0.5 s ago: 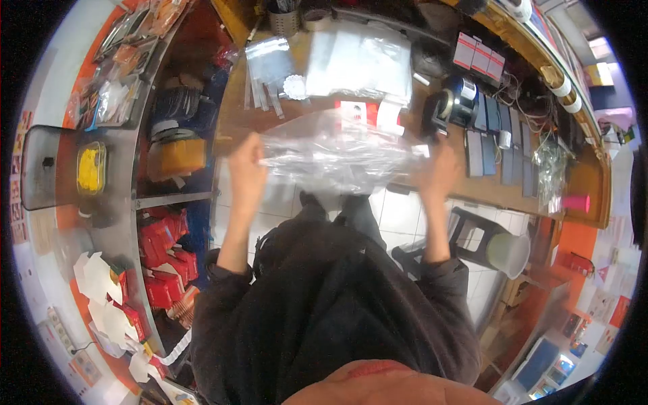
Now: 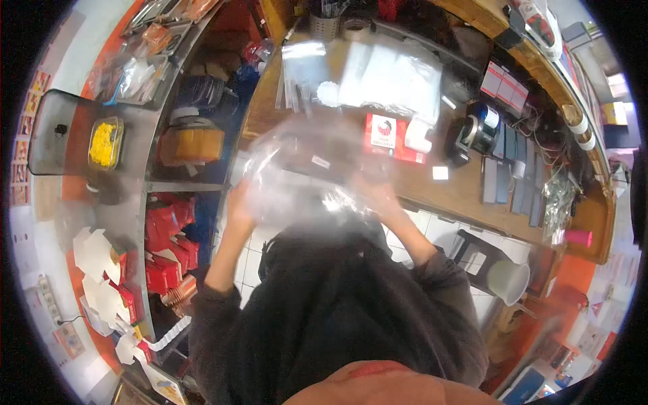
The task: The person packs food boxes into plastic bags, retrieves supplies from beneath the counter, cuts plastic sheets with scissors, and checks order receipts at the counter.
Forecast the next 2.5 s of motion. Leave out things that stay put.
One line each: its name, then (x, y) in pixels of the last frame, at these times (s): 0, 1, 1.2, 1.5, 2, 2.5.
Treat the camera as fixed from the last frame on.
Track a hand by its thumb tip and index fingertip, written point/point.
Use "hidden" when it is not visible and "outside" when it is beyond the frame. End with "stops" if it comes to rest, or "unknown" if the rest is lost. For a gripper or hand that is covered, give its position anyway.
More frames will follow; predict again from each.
clear plastic bag: (307, 174) (310, 163) (303, 143) (327, 138) (336, 133) (336, 133)
white paper receipt: (418, 135) (418, 135) (418, 135) (418, 135) (432, 133) (409, 136)
left hand: (242, 198)/(241, 187) (262, 154)/(277, 153) (263, 126)/(258, 121) (322, 149)/(326, 123) (433, 144)/(436, 132) (405, 164)/(396, 155)
right hand: (377, 198)/(377, 189) (312, 165)/(318, 141) (323, 155)/(334, 130) (342, 157)/(341, 133) (434, 170)/(432, 167) (414, 152)/(412, 116)

